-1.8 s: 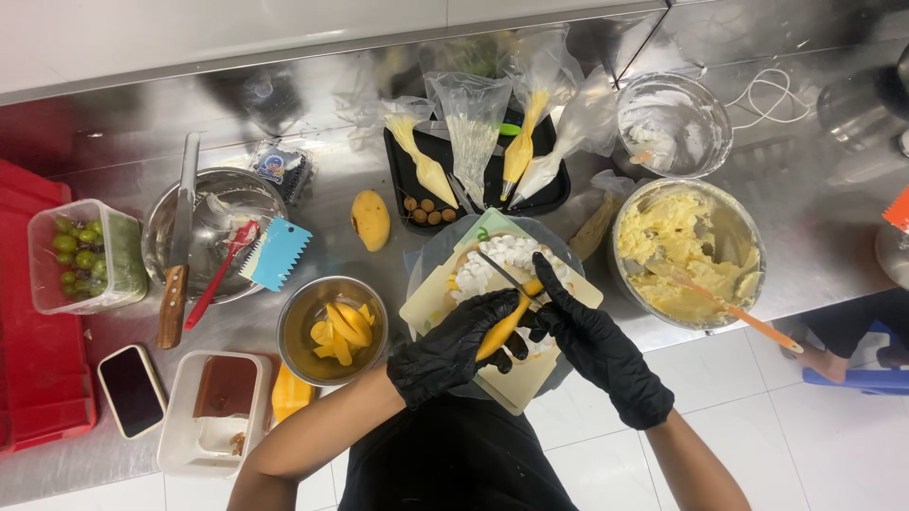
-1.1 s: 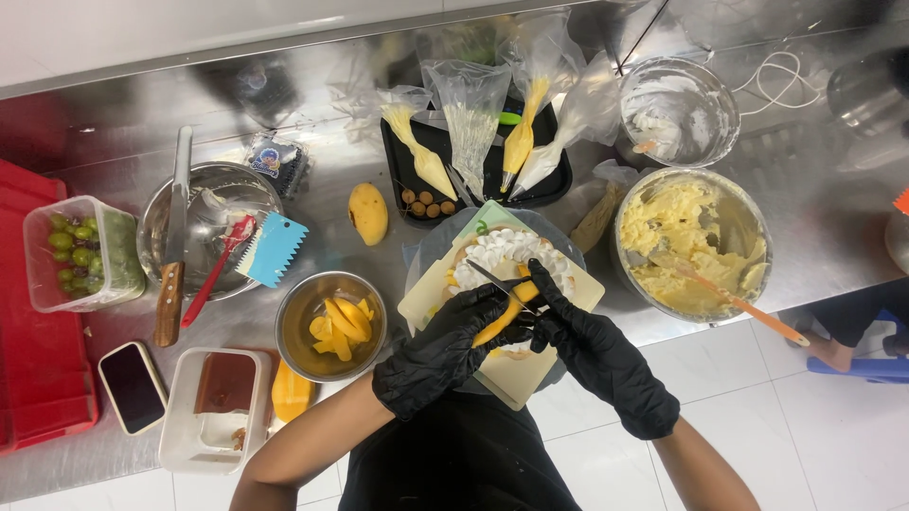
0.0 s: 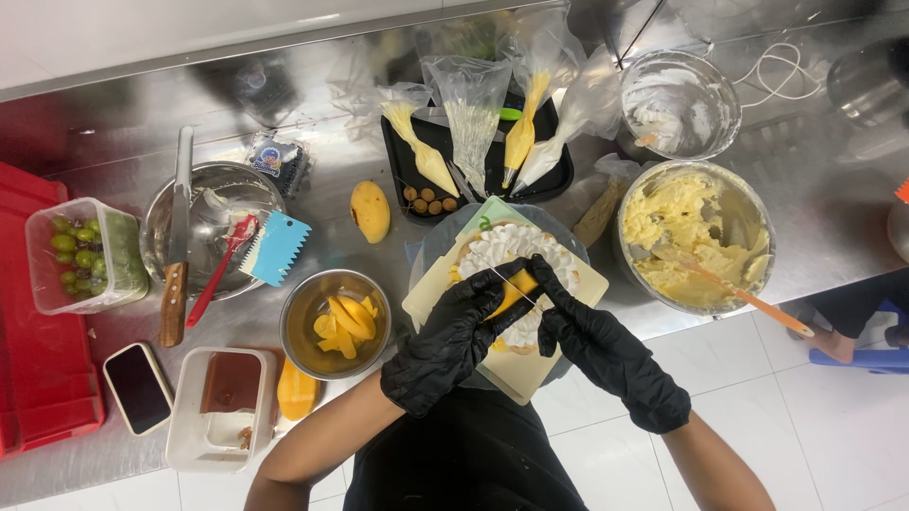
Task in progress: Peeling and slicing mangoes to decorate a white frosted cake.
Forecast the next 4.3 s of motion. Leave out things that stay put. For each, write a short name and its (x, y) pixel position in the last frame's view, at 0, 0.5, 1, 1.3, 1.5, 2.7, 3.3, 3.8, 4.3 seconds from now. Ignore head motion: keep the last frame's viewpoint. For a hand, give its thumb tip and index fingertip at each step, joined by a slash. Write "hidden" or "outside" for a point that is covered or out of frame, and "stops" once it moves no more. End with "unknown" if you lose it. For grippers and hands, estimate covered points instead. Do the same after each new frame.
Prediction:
yellow-handled knife: (531, 301) (540, 298) (540, 299) (522, 299) (518, 293) (518, 293) (516, 284) (568, 274) (563, 329)
left hand: (498, 285)/(518, 268) (505, 303)/(515, 283) (497, 283)/(508, 265) (505, 303)/(520, 288) (503, 298)/(513, 285) (512, 300)/(520, 269) (515, 306)/(519, 293) (496, 274)/(504, 238) (375, 321)/(356, 324)
right hand: (566, 308)/(538, 280) (550, 317)/(539, 276) (572, 321)/(553, 279) (569, 303)/(543, 278) (542, 321)/(531, 284) (539, 320)/(529, 273) (540, 317)/(533, 268) (583, 286)/(561, 262) (586, 331)/(559, 337)

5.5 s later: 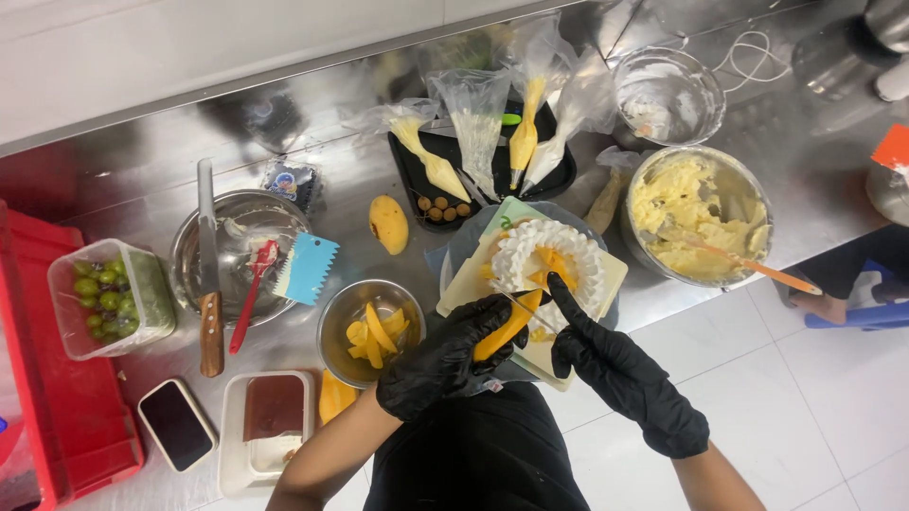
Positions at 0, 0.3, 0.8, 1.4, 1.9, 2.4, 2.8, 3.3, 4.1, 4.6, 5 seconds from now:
yellow-handled knife: (551, 329) (575, 306) (584, 281) (572, 303) (565, 286) (571, 266) (565, 307) (552, 295) (560, 300) (554, 287) (563, 286)
mango slice: (507, 328) (547, 315) (522, 287) (543, 309) (492, 294) (475, 294) (533, 306) (547, 311) (533, 288) (557, 291) (548, 294)
left hand: (502, 307)/(521, 315) (547, 300)/(561, 302) (525, 276)/(535, 269) (544, 295)/(557, 278) (494, 287)/(500, 250) (479, 282)/(482, 255) (531, 300)/(543, 286) (542, 303)/(552, 302) (525, 288)/(540, 280) (550, 300)/(557, 301) (540, 289)/(553, 292)
right hand: (560, 349)/(555, 284) (583, 321)/(577, 266) (599, 295)/(575, 269) (595, 306)/(568, 275) (585, 288)/(576, 312) (588, 275)/(563, 250) (588, 323)/(565, 278) (579, 314)/(555, 267) (585, 306)/(554, 270) (582, 308)/(560, 263) (571, 306)/(547, 259)

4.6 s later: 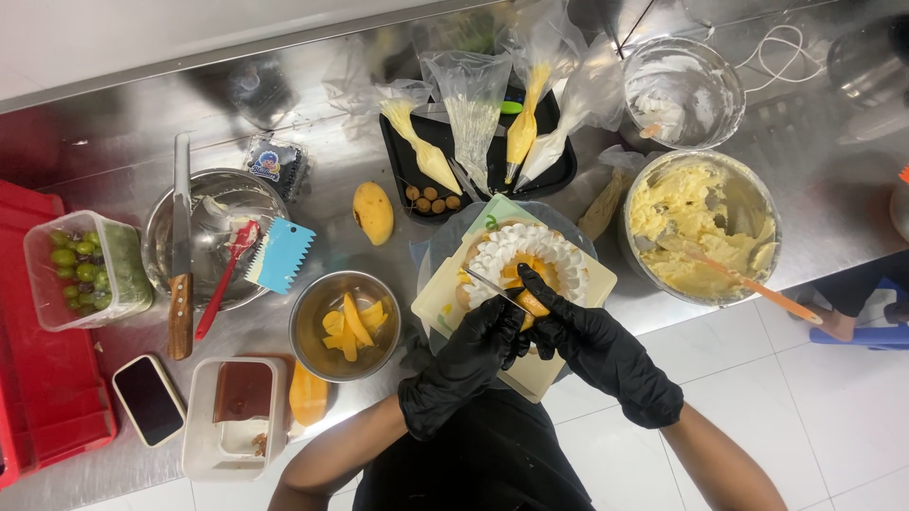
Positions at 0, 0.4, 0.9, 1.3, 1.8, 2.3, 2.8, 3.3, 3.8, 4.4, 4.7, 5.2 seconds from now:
yellow-handled knife: (521, 307) (532, 306) (552, 264) (532, 312) (536, 298) (566, 287) (602, 277) (583, 275) (540, 303) (557, 320) (563, 325) (554, 310)
mango slice: (530, 308) (518, 311) (446, 272) (519, 291) (545, 294) (572, 279) hidden hidden hidden hidden hidden hidden
mango slice: (355, 321) (355, 321) (355, 321) (355, 321) (355, 321) (355, 321) (355, 321) hidden hidden (364, 339) (362, 319) (517, 297)
left hand: (519, 318)/(527, 319) (506, 307)/(522, 310) (436, 278)/(450, 258) (501, 303)/(515, 289) (529, 309)/(543, 310) (521, 289)/(529, 263) (526, 283)/(539, 264) (439, 239)/(444, 225) (366, 312)/(357, 304) (374, 330)/(370, 312) (367, 307)/(378, 300) (520, 303)/(532, 278)
right hand: (547, 332)/(531, 282) (537, 329)/(519, 275) (567, 277)/(548, 249) (568, 319)/(543, 291) (560, 324)/(551, 269) (585, 298)/(573, 320) (580, 302)/(600, 243) (563, 300)/(583, 237) (528, 338)/(531, 281) (540, 343)/(541, 291) (557, 344)/(555, 291) (568, 336)/(563, 276)

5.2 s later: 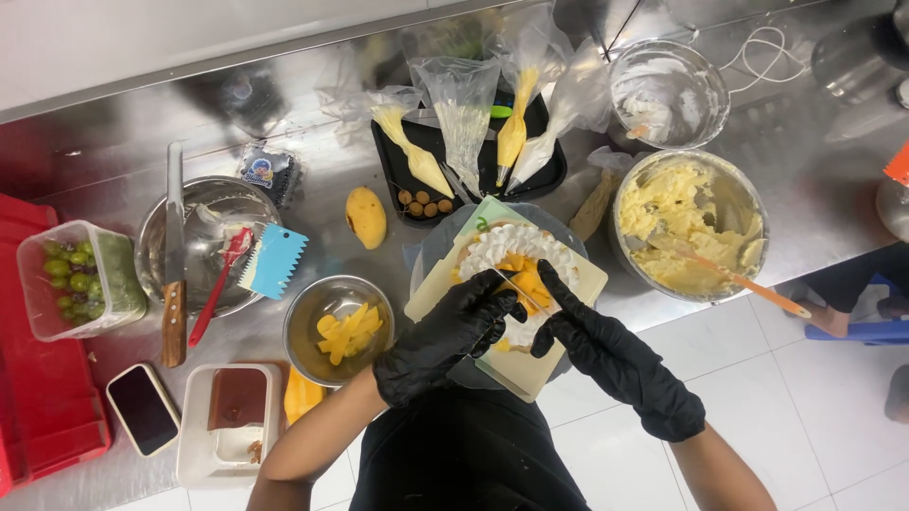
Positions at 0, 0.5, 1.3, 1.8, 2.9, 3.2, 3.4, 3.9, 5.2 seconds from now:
yellow-handled knife: (543, 308) (566, 286) (536, 301) (562, 282) (576, 304) (560, 302) (555, 299) (557, 295) (542, 291)
mango slice: (504, 295) (527, 289) (508, 326) (511, 275) (521, 282) (522, 288) (521, 290) (515, 293) (439, 293)
left hand: (507, 302)/(520, 277) (531, 301)/(537, 275) (517, 306)/(529, 295) (485, 277)/(502, 258) (514, 284)/(531, 258) (508, 281)/(527, 261) (507, 284)/(528, 265) (503, 282)/(515, 262) (428, 287)/(447, 258)
right hand: (557, 333)/(550, 274) (566, 304)/(558, 256) (557, 323)/(546, 277) (577, 296)/(558, 264) (587, 297)/(553, 306) (577, 296)/(554, 269) (566, 301)/(559, 266) (577, 302)/(564, 260) (558, 301)/(537, 275)

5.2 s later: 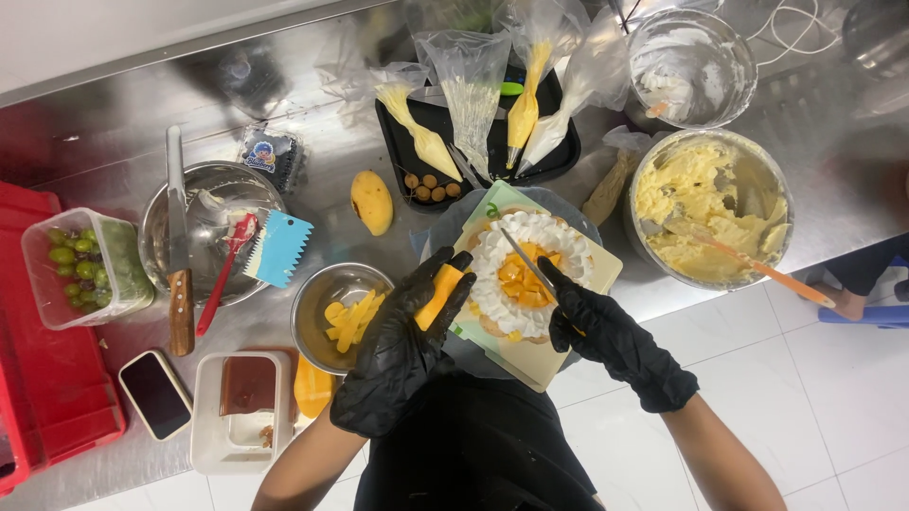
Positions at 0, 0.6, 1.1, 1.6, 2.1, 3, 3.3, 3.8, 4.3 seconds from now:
yellow-handled knife: (548, 285) (546, 321) (543, 299) (561, 250) (529, 245) (519, 308) (530, 309) (548, 269) (571, 215)
mango slice: (442, 291) (510, 312) (511, 316) (426, 289) (425, 294) (499, 295) (515, 305) (483, 288) (435, 288)
left hand: (430, 284)/(451, 253) (506, 314)/(524, 290) (501, 297)/(520, 287) (417, 279)/(425, 241) (417, 280)/(430, 247) (486, 280)/(509, 262) (501, 295)/(525, 273) (476, 274)/(494, 250) (421, 278)/(430, 245)
right hand: (565, 296)/(544, 268) (562, 348)/(552, 288) (560, 314)/(544, 275) (549, 276)/(562, 223) (526, 265)/(531, 215) (546, 330)/(528, 280) (556, 330)/(539, 291) (562, 276)/(536, 242) (558, 246)/(567, 190)

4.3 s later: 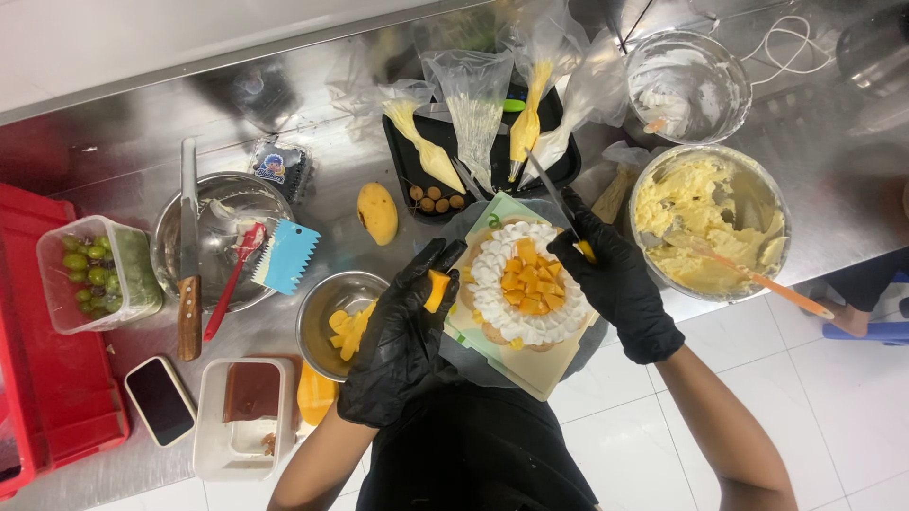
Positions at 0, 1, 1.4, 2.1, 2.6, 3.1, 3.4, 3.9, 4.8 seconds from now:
yellow-handled knife: (570, 220) (528, 233) (589, 235) (609, 243) (587, 250) (588, 264) (588, 262) (585, 270) (550, 319)
mango slice: (436, 291) (430, 291) (427, 293) (426, 294) (430, 294) (432, 294) (430, 292) (435, 291) (536, 298)
left hand: (423, 281)/(432, 249) (422, 280)/(434, 249) (415, 282)/(425, 253) (416, 280)/(432, 252) (422, 282)/(436, 254) (423, 282)/(438, 252) (420, 280)/(438, 251) (423, 277)/(444, 251) (515, 302)/(536, 287)
right hand: (558, 251)/(566, 196) (541, 256)/(534, 188) (601, 243)/(590, 222) (611, 255)/(604, 241) (592, 255)/(601, 247) (591, 273)/(608, 267) (594, 270)/(603, 260) (598, 279)/(591, 264) (577, 350)/(566, 299)

